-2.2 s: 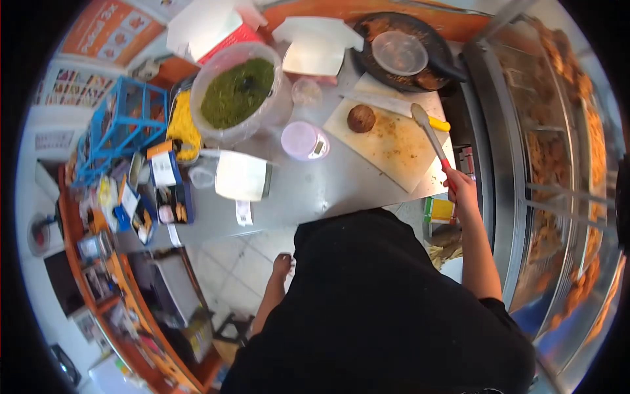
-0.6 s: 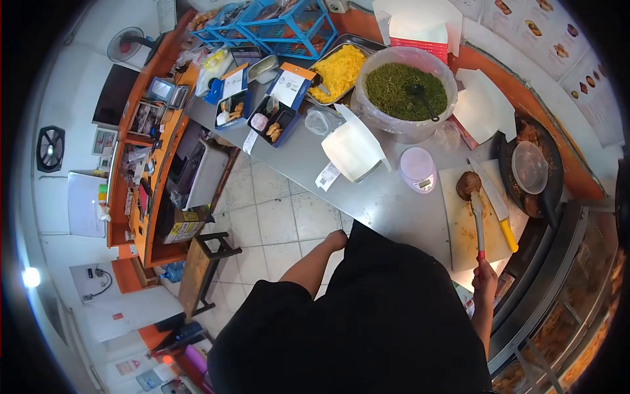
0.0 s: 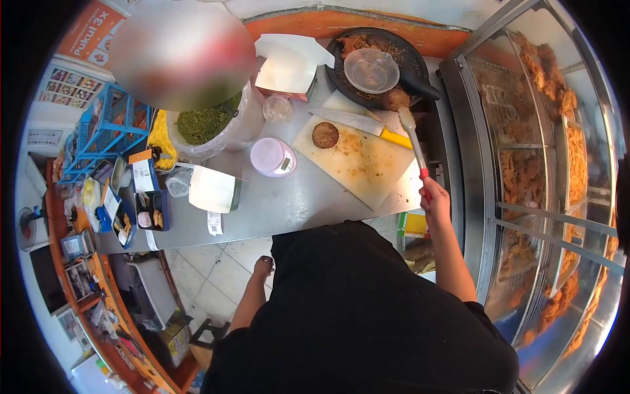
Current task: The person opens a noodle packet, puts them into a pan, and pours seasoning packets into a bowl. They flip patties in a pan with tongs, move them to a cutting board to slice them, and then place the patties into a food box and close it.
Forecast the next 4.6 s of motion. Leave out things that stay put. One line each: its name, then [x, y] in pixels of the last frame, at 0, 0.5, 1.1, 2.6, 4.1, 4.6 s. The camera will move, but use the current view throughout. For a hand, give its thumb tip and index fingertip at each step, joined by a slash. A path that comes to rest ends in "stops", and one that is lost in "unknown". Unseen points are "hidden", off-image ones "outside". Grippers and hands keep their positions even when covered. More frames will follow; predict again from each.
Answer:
metal tongs with red handles: [416, 148] [424, 151] [364, 162] [363, 170] [364, 171] [388, 192]
round brown patty: [325, 135] [325, 135] [325, 135] [325, 135] [334, 131] [344, 149]
right hand: [427, 179]/[420, 180] [437, 178]/[429, 180] [390, 184]/[387, 187] [388, 191]/[381, 195] [387, 200]/[382, 202] [413, 219]/[408, 220]

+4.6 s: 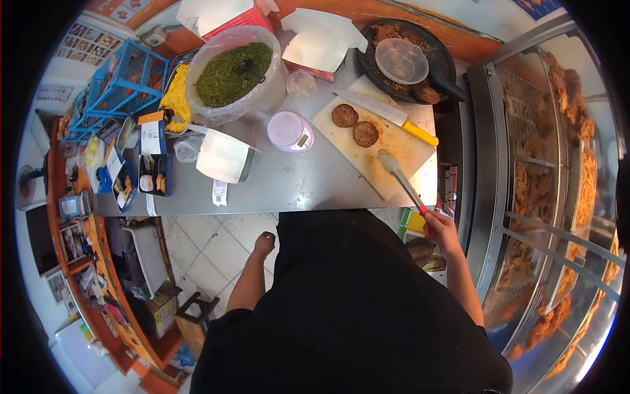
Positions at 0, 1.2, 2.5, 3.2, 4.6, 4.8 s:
metal tongs with red handles: [405, 183] [361, 179] stops
left hand: [272, 236]/[274, 237] [298, 177]/[294, 178] [335, 117]/[340, 97] [348, 128]/[338, 106] [339, 133]/[337, 106] [343, 131]/[340, 104]
right hand: [426, 213]/[420, 214] [420, 136]/[419, 123] [405, 147]/[409, 148] [403, 143]/[406, 146] [403, 147]/[407, 151] unknown

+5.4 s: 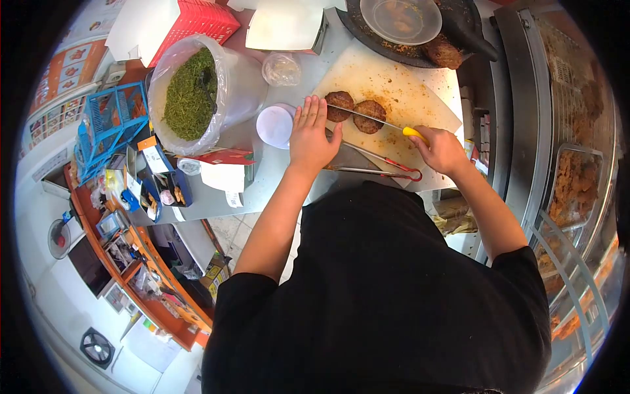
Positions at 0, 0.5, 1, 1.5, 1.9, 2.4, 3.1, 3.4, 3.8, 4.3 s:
knife with yellow handle: [384, 123] [383, 123] [382, 133] [381, 135] [406, 127] [431, 161] [417, 156] [416, 162] [316, 173] [194, 199]
round brown patty: [369, 116] [369, 116] [369, 116] [369, 116] [369, 116] [380, 109] [383, 106] [377, 109] [253, 138] [175, 181]
left hand: [337, 124]/[323, 100] [335, 125]/[322, 99] [332, 137]/[320, 112] [327, 135]/[319, 111] [337, 139]/[331, 110] [380, 128]/[375, 97] [389, 127]/[376, 95] [355, 165]/[331, 132] [221, 223]/[213, 216] [174, 233]/[167, 228]
right hand: [414, 138]/[419, 136] [412, 140]/[418, 136] [411, 147]/[417, 144] [408, 148]/[415, 143] [440, 160]/[444, 155] [455, 196]/[448, 198] [440, 178]/[431, 189] [450, 192]/[442, 204] [344, 185]/[354, 199] [199, 204]/[211, 211]

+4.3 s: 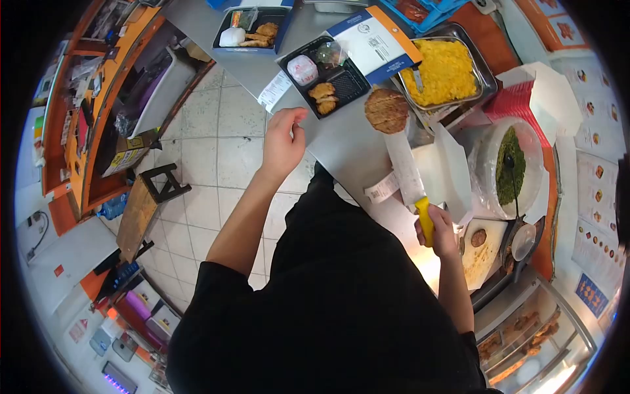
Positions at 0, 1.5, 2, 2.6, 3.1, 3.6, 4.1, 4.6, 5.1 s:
knife with yellow handle: [407, 172] [490, 260] [469, 286] [465, 282] [470, 272] [474, 278] [422, 201] [318, 51] [303, 18]
round brown patty: [387, 110] [345, 85] stops
round brown patty: [478, 237] [478, 237] [478, 237] [480, 237] [481, 238] [480, 235] [404, 135] [282, 28] [274, 21]
left hand: [297, 128]/[305, 113] [364, 117]/[371, 109] [482, 255]/[493, 255] [482, 248]/[496, 237] [485, 250]/[500, 236] [478, 262]/[497, 257] [333, 167]/[329, 148] [227, 39]/[227, 27] [260, 21]/[260, 15]
right hand: [432, 205]/[418, 214] [493, 304]/[480, 308] [464, 311]/[455, 311] [464, 305]/[456, 307] [470, 291]/[461, 295] [476, 303]/[464, 305] [443, 240]/[428, 248] [356, 58]/[353, 79] [332, 12]/[336, 28]

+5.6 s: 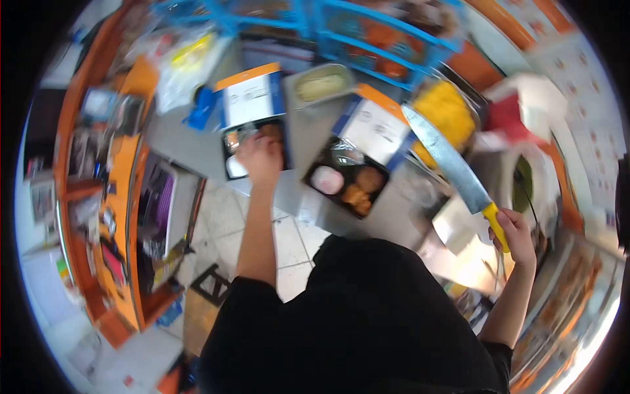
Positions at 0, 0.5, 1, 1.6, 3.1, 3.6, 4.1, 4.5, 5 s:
knife with yellow handle: [458, 172] [523, 280] [522, 265] hidden hidden [513, 261] stops
food box with blue, white and orange lid: [256, 143] [256, 143] [256, 143] [256, 143] [231, 145] stops
blue pen: hidden hidden hidden hidden hidden hidden hidden [211, 88] [186, 153]
left hand: [274, 145]/[270, 141] [295, 176]/[290, 172] [306, 272]/[302, 264] [301, 305]/[301, 301] [202, 139]/[208, 123] [184, 115]/[189, 111] [216, 103]/[221, 99] [203, 88]/[207, 84] [170, 145]/[173, 143]
right hand: [498, 213]/[488, 221] [507, 305]/[509, 304] [525, 269]/[532, 264] [456, 255]/[453, 238] [247, 172]/[259, 161] [239, 224]/[251, 220] [257, 253]/[261, 252] [263, 252]/[264, 252] [190, 147]/[190, 148]

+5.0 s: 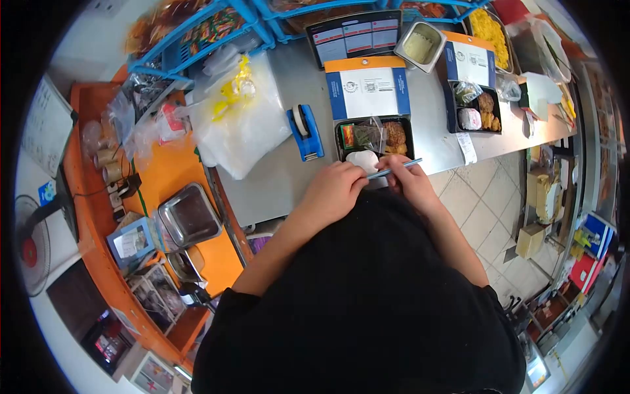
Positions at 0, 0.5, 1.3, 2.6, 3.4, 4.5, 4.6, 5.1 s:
blue pen: [394, 168] [498, 164] [489, 151] [490, 153] [485, 149] [485, 150] stops
left hand: [361, 177]/[359, 173] [335, 141]/[339, 139] [466, 179]/[472, 154] unknown
right hand: [395, 158]/[383, 163] [496, 157]/[492, 155] [482, 150]/[480, 147] [484, 154]/[483, 152] [478, 149]/[476, 147] [478, 151]/[478, 149] stops

